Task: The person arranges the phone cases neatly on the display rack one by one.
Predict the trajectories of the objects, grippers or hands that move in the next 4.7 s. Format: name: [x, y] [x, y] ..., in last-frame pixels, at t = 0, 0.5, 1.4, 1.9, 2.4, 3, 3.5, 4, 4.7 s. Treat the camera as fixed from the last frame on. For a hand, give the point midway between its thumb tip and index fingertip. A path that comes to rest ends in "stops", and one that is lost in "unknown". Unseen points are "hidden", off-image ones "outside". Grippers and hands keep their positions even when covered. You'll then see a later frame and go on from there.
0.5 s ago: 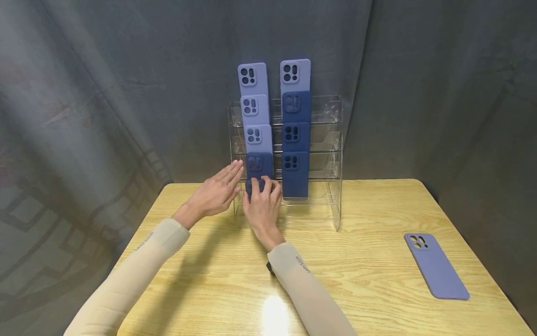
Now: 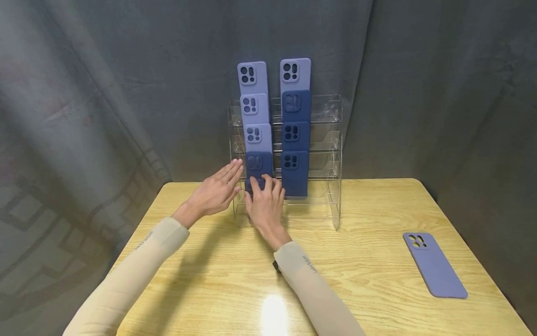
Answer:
lavender phone case: [435, 265] [435, 265] [435, 265] [435, 265] [435, 265] [435, 265] [435, 265] [434, 266] [415, 251]
right hand: [250, 186] [262, 184] [342, 186] [390, 201] [413, 226] [413, 238] [414, 239] [416, 240] [400, 226]

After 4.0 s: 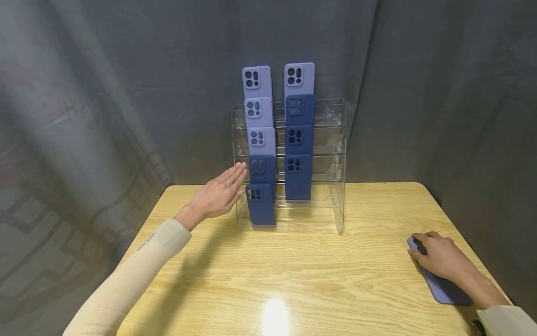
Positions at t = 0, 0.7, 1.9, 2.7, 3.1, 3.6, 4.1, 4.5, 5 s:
lavender phone case: [440, 271] [420, 255] [350, 209] [311, 194] [303, 195] [300, 199] stops
right hand: [420, 244] [404, 229] [342, 186] [302, 174] [295, 175] [292, 181] [291, 188] stops

